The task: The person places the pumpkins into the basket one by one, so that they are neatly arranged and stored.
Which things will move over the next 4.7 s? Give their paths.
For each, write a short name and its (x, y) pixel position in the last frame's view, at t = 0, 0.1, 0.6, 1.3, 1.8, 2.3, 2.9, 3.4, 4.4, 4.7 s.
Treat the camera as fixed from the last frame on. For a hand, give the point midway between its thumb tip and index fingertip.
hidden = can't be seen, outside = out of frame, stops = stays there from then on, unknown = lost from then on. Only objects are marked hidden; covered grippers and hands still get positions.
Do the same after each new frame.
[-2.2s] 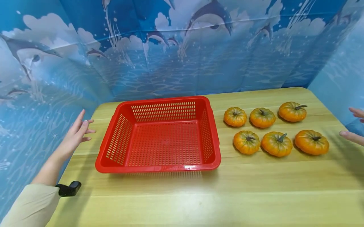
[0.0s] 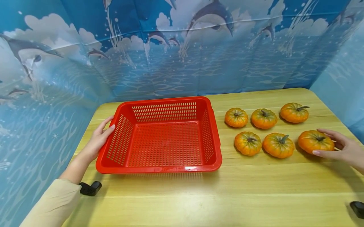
small orange pumpkin: (316, 143) (317, 141) (313, 133) (290, 122) (272, 119) (259, 112) (241, 106) (224, 101) (189, 100) (177, 103)
right hand: (319, 137) (321, 136) (317, 128) (295, 118) (279, 115) (265, 109) (246, 104) (229, 98) (192, 97) (181, 101)

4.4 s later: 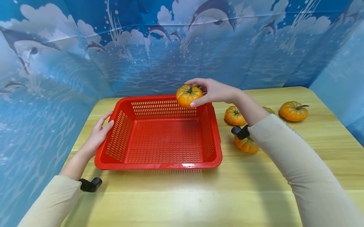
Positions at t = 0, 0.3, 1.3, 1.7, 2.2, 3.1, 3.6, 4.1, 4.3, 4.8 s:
small orange pumpkin: (189, 96) (177, 99) (149, 115) (142, 121) (142, 124) stops
right hand: (193, 94) (181, 97) (152, 113) (146, 120) (146, 122) (150, 114) (154, 94) (168, 88) (172, 86) (197, 83)

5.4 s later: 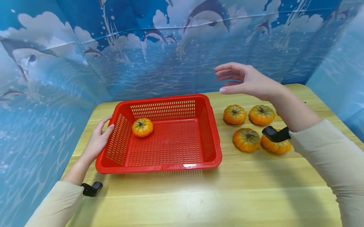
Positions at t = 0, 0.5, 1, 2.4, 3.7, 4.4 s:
small orange pumpkin: (276, 142) (276, 142) (276, 142) (276, 142) (275, 140) (272, 126)
right hand: (224, 80) (249, 85) (270, 94) (290, 129) (282, 136) (280, 123)

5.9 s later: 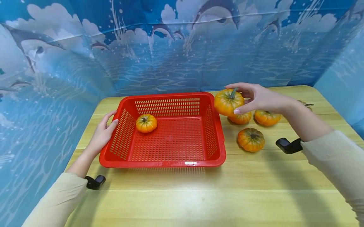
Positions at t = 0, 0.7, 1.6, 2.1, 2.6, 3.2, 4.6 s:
small orange pumpkin: (229, 102) (209, 100) (184, 100) (176, 101) (170, 102) (165, 110) (169, 122)
right hand: (235, 99) (215, 96) (189, 97) (181, 98) (175, 99) (170, 107) (173, 120)

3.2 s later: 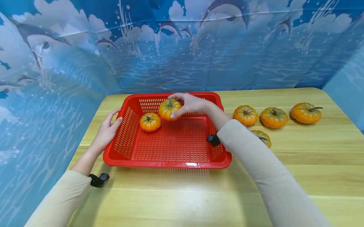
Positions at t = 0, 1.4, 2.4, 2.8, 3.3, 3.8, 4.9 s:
small orange pumpkin: (170, 110) (174, 122) stops
right hand: (175, 107) (178, 120) (178, 99) (183, 89) (196, 85) (221, 87) (269, 119)

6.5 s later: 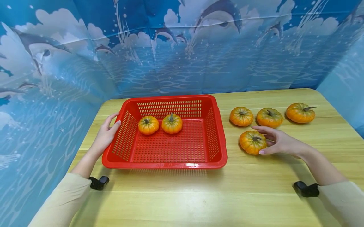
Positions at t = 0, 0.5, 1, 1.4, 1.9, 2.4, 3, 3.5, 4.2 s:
small orange pumpkin: (253, 143) (250, 141) (246, 137) (242, 130) (235, 114) (219, 107) (203, 102) (188, 99) (179, 100)
right hand: (261, 139) (257, 139) (254, 136) (252, 127) (244, 112) (229, 104) (212, 99) (196, 96) (185, 97)

